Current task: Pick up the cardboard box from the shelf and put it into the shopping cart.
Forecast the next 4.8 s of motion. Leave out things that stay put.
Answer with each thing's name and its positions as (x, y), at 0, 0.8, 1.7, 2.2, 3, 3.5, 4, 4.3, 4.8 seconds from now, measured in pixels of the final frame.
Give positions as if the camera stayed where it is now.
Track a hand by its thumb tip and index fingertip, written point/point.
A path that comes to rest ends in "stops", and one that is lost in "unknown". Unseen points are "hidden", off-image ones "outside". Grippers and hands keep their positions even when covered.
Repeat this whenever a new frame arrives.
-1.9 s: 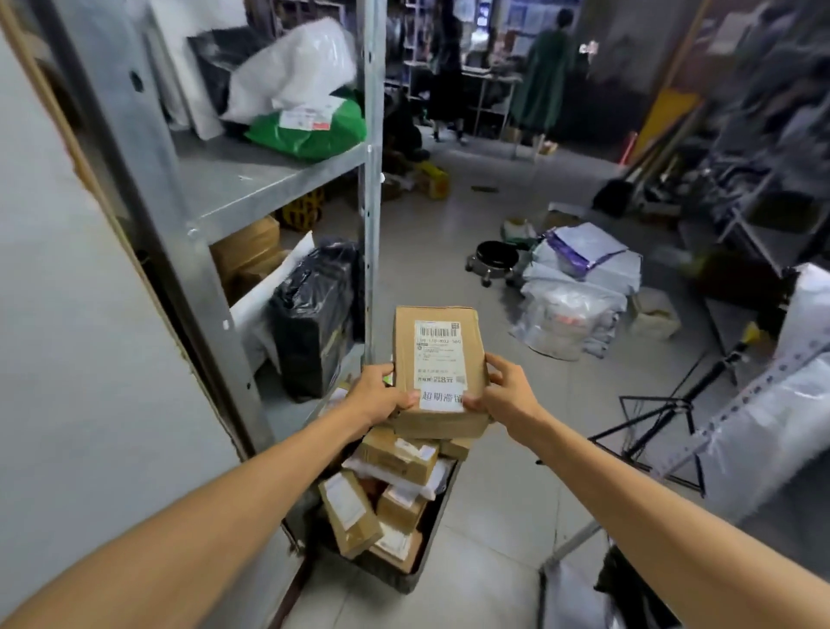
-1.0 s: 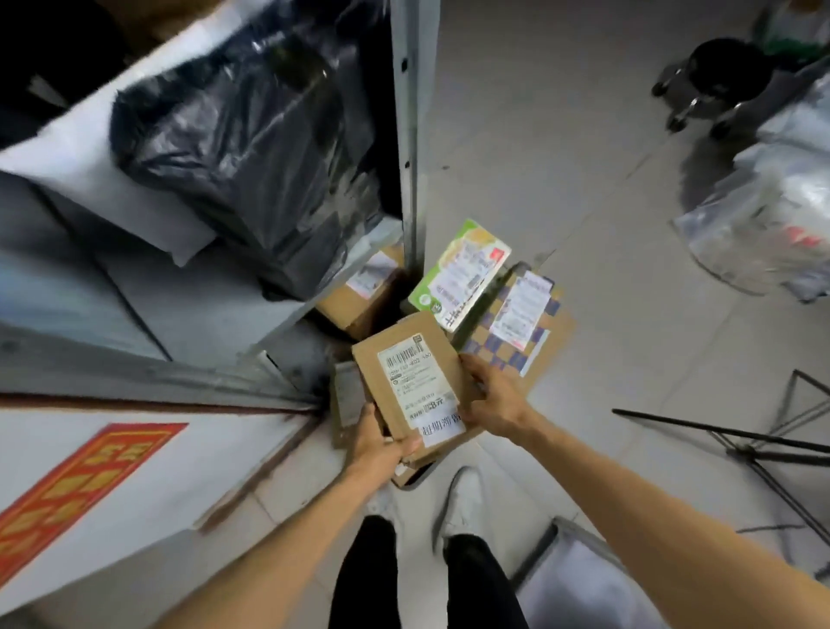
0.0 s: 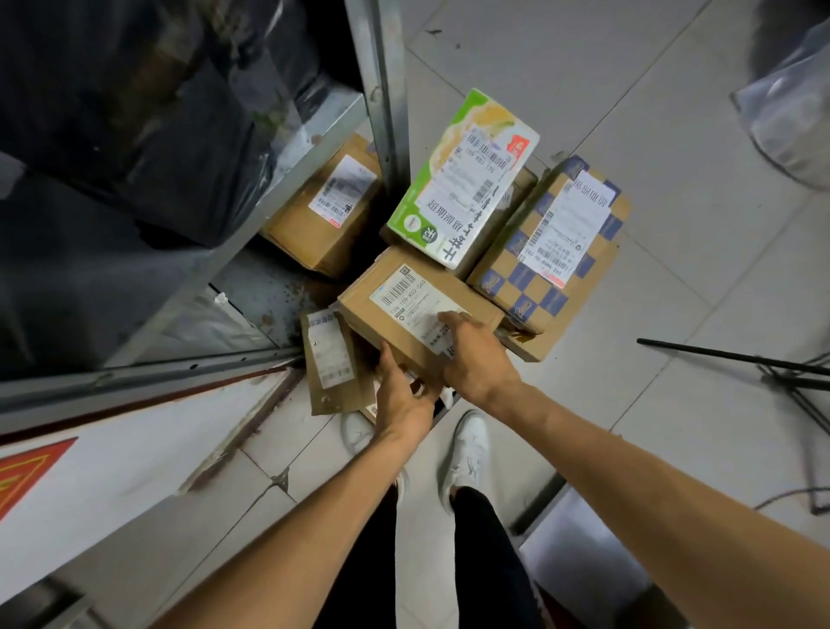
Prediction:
brown cardboard box with white label: (415, 313) (416, 338) stops
left hand: (440, 383)/(388, 336) (538, 210)/(521, 75) unknown
right hand: (444, 360)/(439, 313) (695, 266)/(705, 171) unknown

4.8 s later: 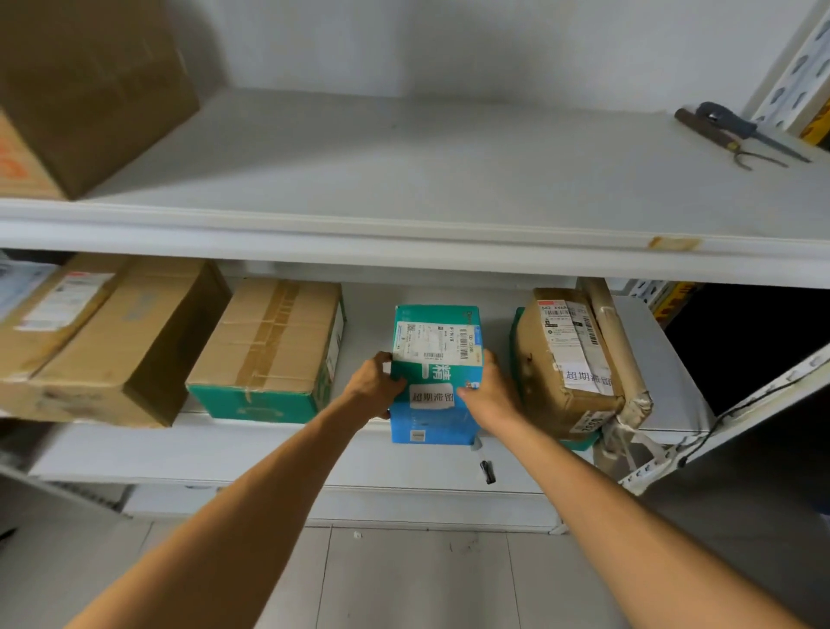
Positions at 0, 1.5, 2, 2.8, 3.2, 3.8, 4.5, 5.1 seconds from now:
teal and blue box: (436, 374) outside hidden hidden hidden hidden hidden hidden
left hand: (402, 380)/(398, 359) outside unknown
right hand: (460, 389)/(473, 354) outside unknown

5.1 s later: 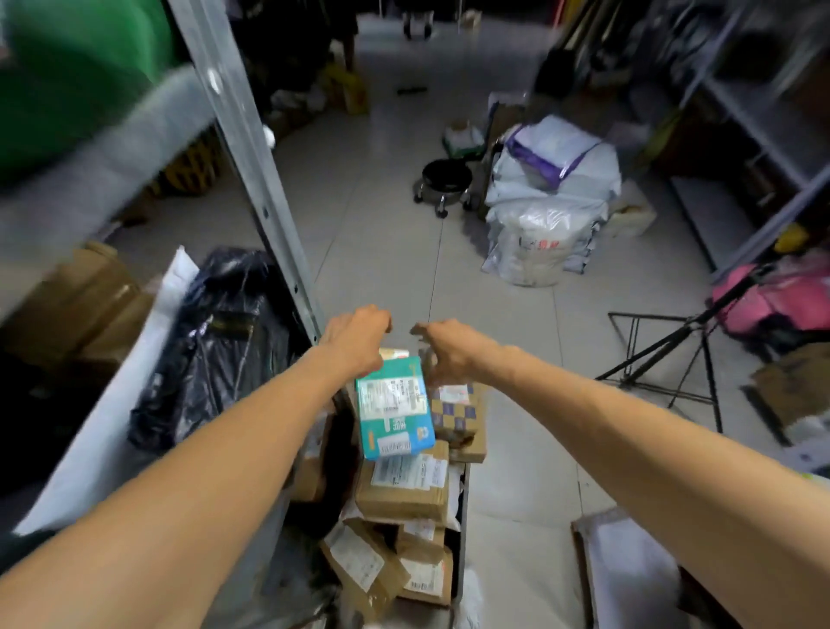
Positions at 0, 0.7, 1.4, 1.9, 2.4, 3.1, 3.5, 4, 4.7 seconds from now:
left hand: (376, 353)/(385, 325) (340, 549)/(303, 501) unknown
right hand: (422, 382)/(413, 331) (401, 525)/(340, 459) unknown

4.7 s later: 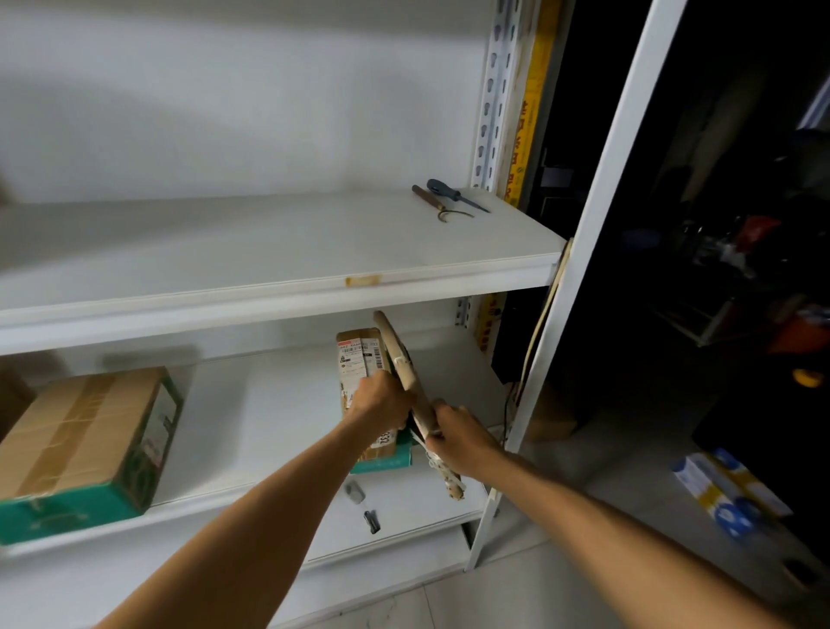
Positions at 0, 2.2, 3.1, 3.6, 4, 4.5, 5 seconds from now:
flat cardboard parcel tied with string: (415, 396) (450, 398) (486, 519) (541, 622) outside hidden hidden
left hand: (406, 391)/(401, 405) (414, 479)/(407, 448) (414, 606)/(418, 525) outside/(465, 524) outside/(559, 621) unknown
right hand: (431, 431)/(431, 427) (476, 389)/(463, 344) (556, 603)/(575, 507) outside outside unknown

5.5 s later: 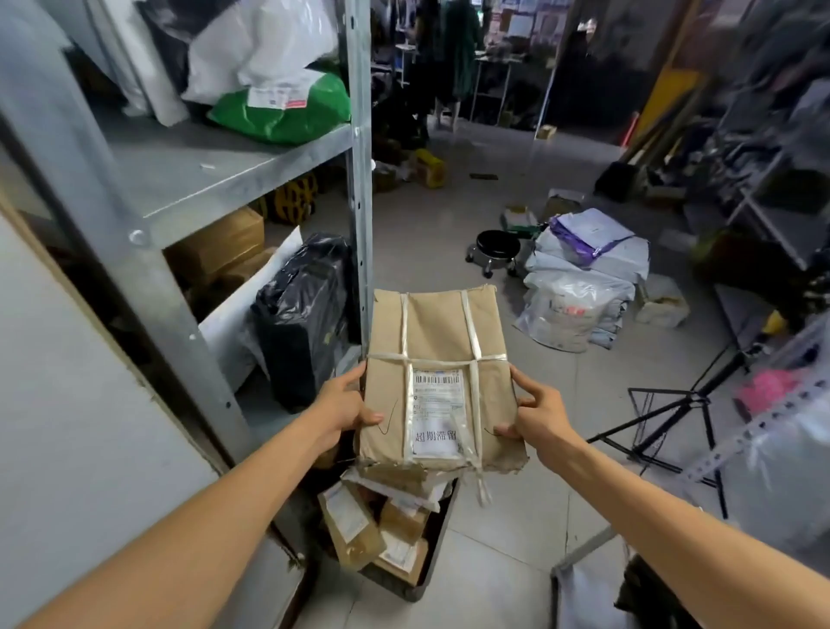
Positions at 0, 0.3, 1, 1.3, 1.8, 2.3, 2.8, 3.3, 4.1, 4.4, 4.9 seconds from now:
flat cardboard parcel tied with string: (438, 379) (444, 320) (432, 312) (412, 349) (406, 364) (409, 367) (411, 352) (411, 352) (411, 352) (411, 352) hidden
left hand: (377, 422)/(370, 365) (384, 354)/(385, 307) (389, 341)/(383, 308) (372, 380)/(365, 347) (365, 384)/(365, 351) (372, 386)/(364, 366) (386, 332)/(395, 323) (406, 305)/(406, 290) outside/(63, 592) unknown
right hand: (500, 429)/(505, 369) (492, 369)/(505, 318) (470, 351)/(473, 320) (453, 382)/(443, 348) (436, 401)/(441, 370) (433, 393)/(446, 381) (446, 351)/(450, 334) (469, 312)/(470, 293) (274, 532)/(232, 483) outside unknown

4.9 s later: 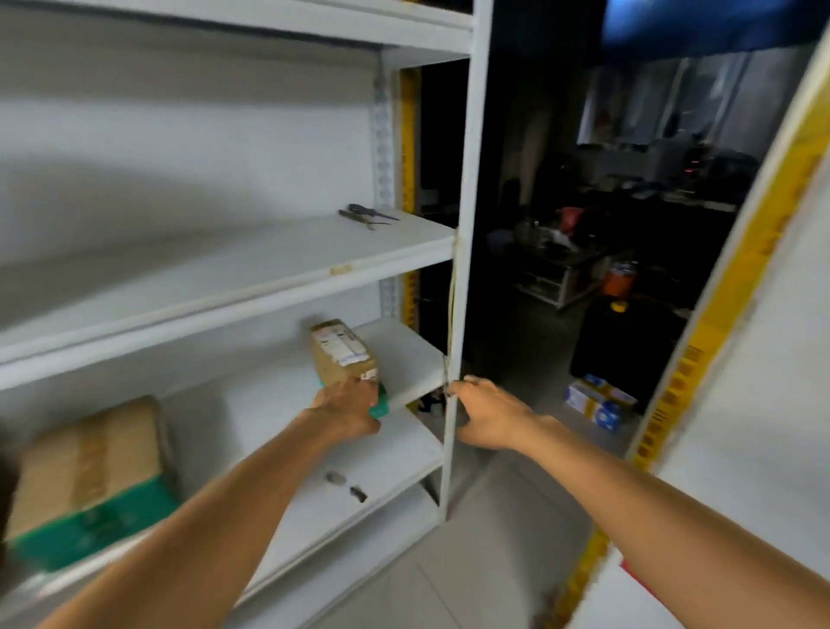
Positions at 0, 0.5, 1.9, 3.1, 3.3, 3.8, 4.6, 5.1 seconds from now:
narrow brown box with red-marked label: (344, 355) (344, 355) (347, 357) (344, 352) (344, 342) (437, 387) outside outside
left hand: (377, 422)/(377, 394) (337, 404)/(332, 386) (345, 354)/(324, 346) (337, 363)/(321, 345) (335, 347)/(323, 327) (427, 394)/(432, 364) outside outside
right hand: (458, 426)/(450, 394) (405, 389)/(395, 363) (353, 353)/(347, 341) (354, 355)/(342, 343) (352, 343)/(343, 326) (437, 396)/(443, 375) outside outside

